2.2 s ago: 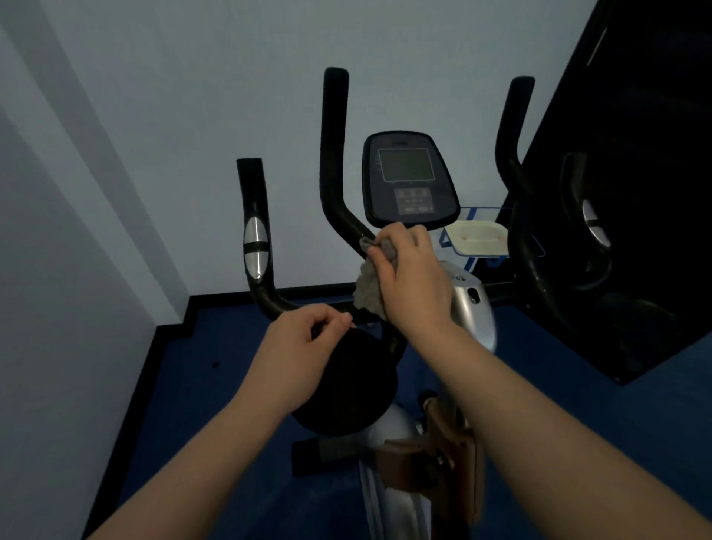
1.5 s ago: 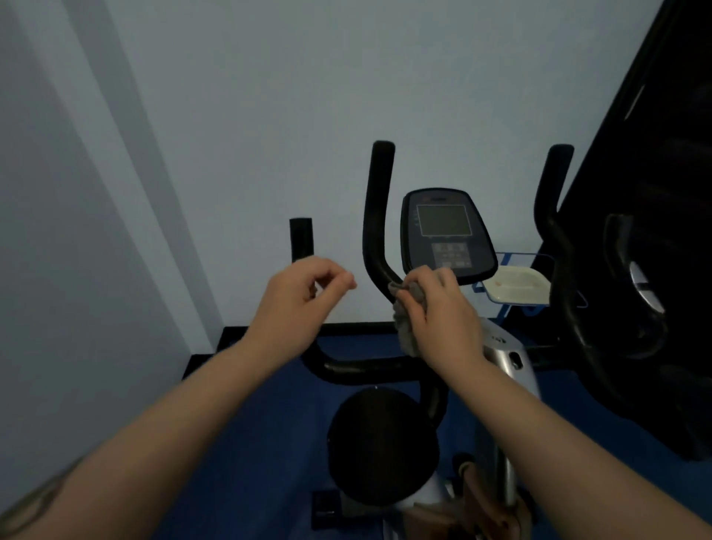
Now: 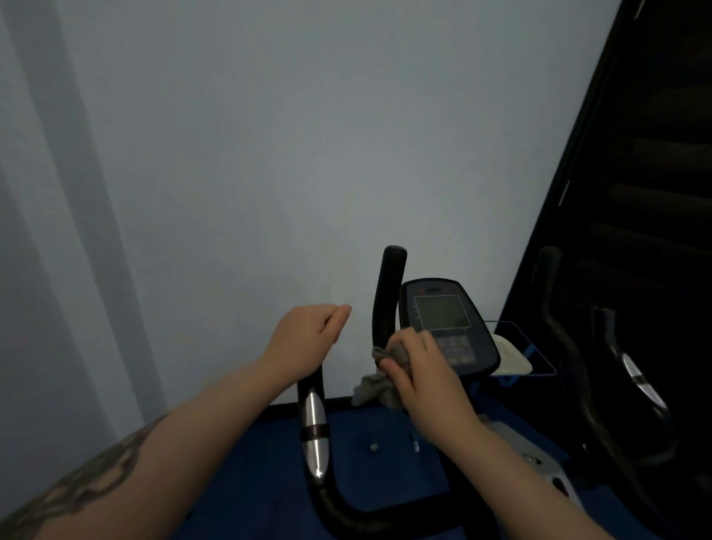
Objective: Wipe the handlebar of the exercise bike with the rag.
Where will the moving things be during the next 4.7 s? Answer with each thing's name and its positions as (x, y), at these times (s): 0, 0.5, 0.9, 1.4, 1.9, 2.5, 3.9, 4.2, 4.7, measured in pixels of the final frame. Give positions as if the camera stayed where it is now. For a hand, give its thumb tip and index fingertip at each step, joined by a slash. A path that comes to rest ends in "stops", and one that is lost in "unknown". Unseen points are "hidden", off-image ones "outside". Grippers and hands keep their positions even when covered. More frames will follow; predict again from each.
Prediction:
grey rag: (383, 376) (383, 391) (386, 383) (390, 361) (377, 327) (389, 342) (401, 257) (387, 324) (372, 337)
right hand: (381, 358)/(386, 354) (374, 357)/(382, 349) (381, 352)/(388, 348) (377, 377)/(397, 332) (365, 322)/(375, 314) (380, 348)/(387, 330) (393, 255)/(410, 240) (374, 324)/(381, 310) (356, 343)/(360, 325)

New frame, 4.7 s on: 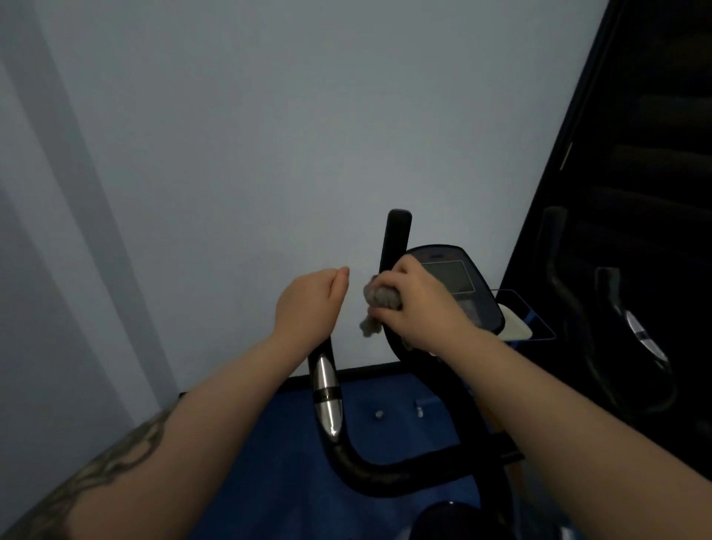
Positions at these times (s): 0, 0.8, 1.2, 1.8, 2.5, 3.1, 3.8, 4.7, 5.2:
grey rag: (380, 301) (396, 290) (402, 288) (421, 330) (449, 373) (517, 472) (536, 520) (519, 492) (505, 477)
left hand: (344, 265)/(333, 303) (343, 262)/(334, 300) (343, 262)/(332, 301) (345, 265)/(330, 302) (420, 308)/(430, 343) (460, 430)/(478, 417) (441, 490)/(456, 495) (439, 493)/(460, 500) (442, 494)/(461, 499)
right hand: (364, 307)/(368, 290) (387, 297)/(389, 285) (391, 294)/(396, 285) (419, 336)/(417, 327) (448, 380)/(443, 355) (501, 473)/(514, 467) (505, 523)/(520, 518) (493, 509)/(504, 482) (492, 469)/(495, 433)

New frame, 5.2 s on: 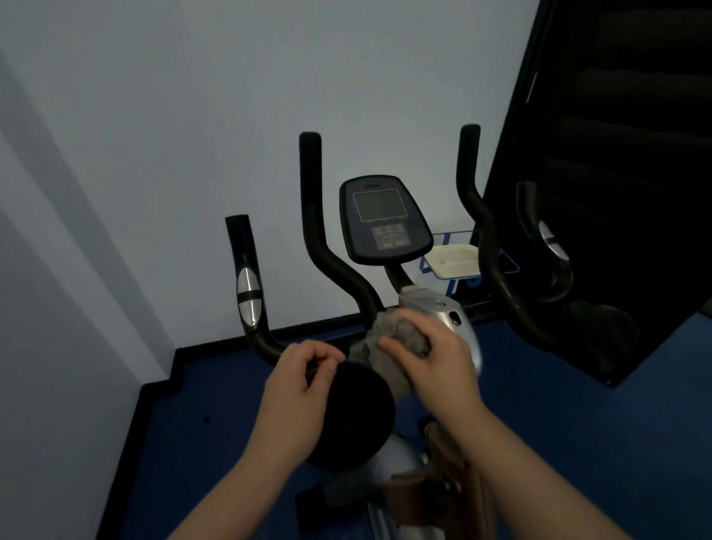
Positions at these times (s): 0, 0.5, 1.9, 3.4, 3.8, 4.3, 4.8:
grey rag: (390, 345) (382, 319) (394, 362) (367, 269) (328, 236) (315, 193) (306, 181)
left hand: (333, 358)/(345, 358) (333, 357)/(344, 357) (332, 359)/(344, 358) (252, 197)/(268, 206) (245, 195)/(262, 219) stops
right hand: (380, 340)/(386, 315) (374, 309)/(381, 290) (379, 380)/(374, 356) (360, 265)/(359, 247) (317, 226)/(316, 209) (309, 179)/(314, 165) (299, 172)/(305, 163)

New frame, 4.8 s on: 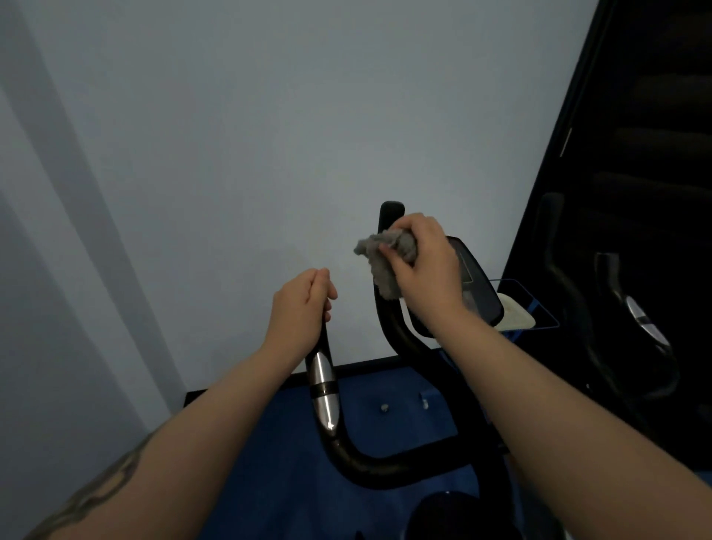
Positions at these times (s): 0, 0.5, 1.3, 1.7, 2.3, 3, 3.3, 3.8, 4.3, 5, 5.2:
grey rag: (388, 256) (388, 252) (386, 305) (392, 316) (468, 400) (484, 436) (534, 444) (506, 411) (494, 407) (492, 406) (540, 455)
left hand: (319, 268)/(332, 297) (318, 268)/(330, 297) (318, 267)/(330, 296) (321, 270)/(329, 298) (319, 304)/(330, 284) (451, 464)/(456, 486) (451, 465)/(457, 502) (449, 464)/(458, 500) (446, 461)/(454, 498) (448, 463)/(453, 500) (453, 469)/(456, 507)
right hand: (381, 246)/(388, 237) (383, 248)/(386, 237) (371, 303)/(374, 289) (378, 318)/(384, 304) (446, 399)/(451, 382) (473, 443)/(483, 428) (523, 432)/(537, 418) (505, 409)/(493, 388) (496, 426)/(482, 399) (500, 423)/(480, 398) (548, 474)/(529, 443)

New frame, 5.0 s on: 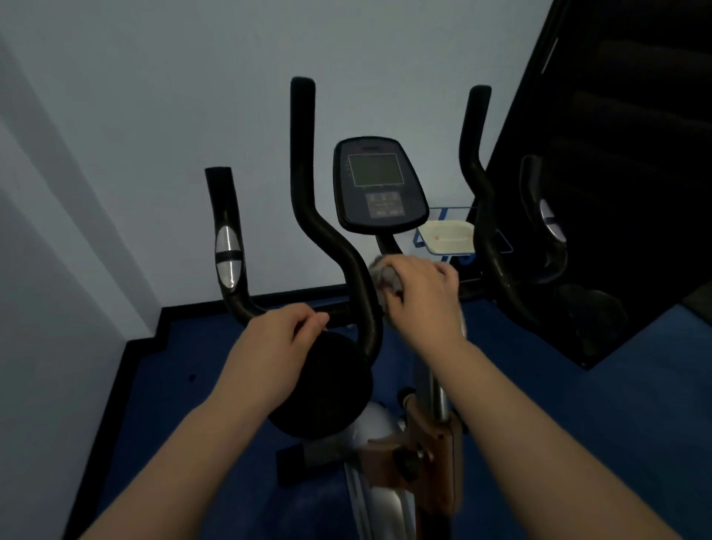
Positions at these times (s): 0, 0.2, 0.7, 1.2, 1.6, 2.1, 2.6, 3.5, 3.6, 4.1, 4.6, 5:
grey rag: (386, 279) (413, 312) (424, 286) (408, 275) (405, 281) (420, 291) (398, 275) (383, 305) (378, 279) (336, 265) (292, 315) (298, 314)
left hand: (325, 311)/(326, 337) (327, 313)/(325, 340) (329, 317)/(321, 342) (329, 316)/(322, 341) (331, 316)/(323, 342) (331, 316)/(324, 343) (329, 313)/(318, 343) (325, 314)/(318, 340) (327, 313)/(319, 339) (306, 325)/(322, 329) (278, 353)/(302, 372) (283, 353)/(304, 369)
right hand: (392, 293)/(377, 272) (418, 327)/(404, 302) (419, 274)/(419, 259) (397, 277)/(408, 273) (400, 279)/(398, 271) (427, 289)/(434, 264) (394, 276)/(395, 265) (371, 313)/(373, 282) (367, 282)/(365, 261) (318, 284)/(320, 253) (304, 322)/(266, 306) (306, 318)/(270, 305)

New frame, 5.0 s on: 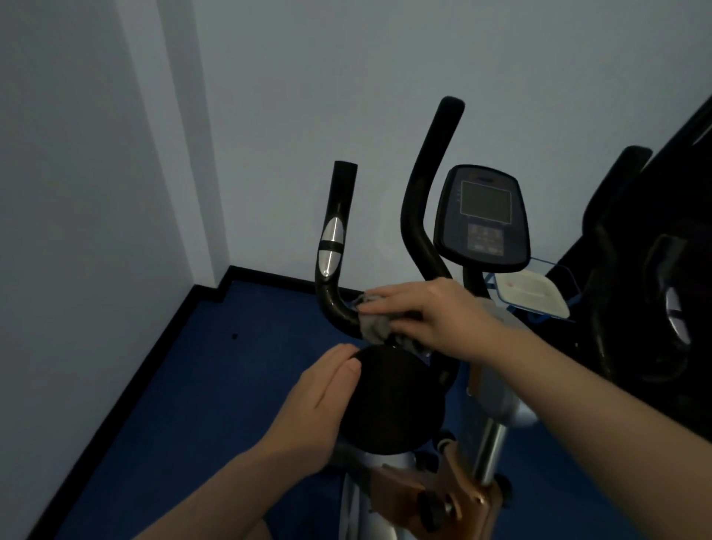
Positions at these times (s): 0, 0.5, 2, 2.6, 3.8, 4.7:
grey rag: (378, 323) (365, 318) (328, 219) (330, 189) (325, 224) (330, 214)
left hand: (362, 359)/(373, 381) (327, 319)/(337, 346) (322, 170)/(353, 161) (294, 141)/(346, 155) (312, 165)/(349, 158) (318, 166)/(348, 157)
right hand: (384, 330)/(355, 305) (372, 329)/(345, 285) (329, 223)/(355, 190) (318, 207)/(341, 166) (303, 213)/(351, 217) (318, 221)/(352, 192)

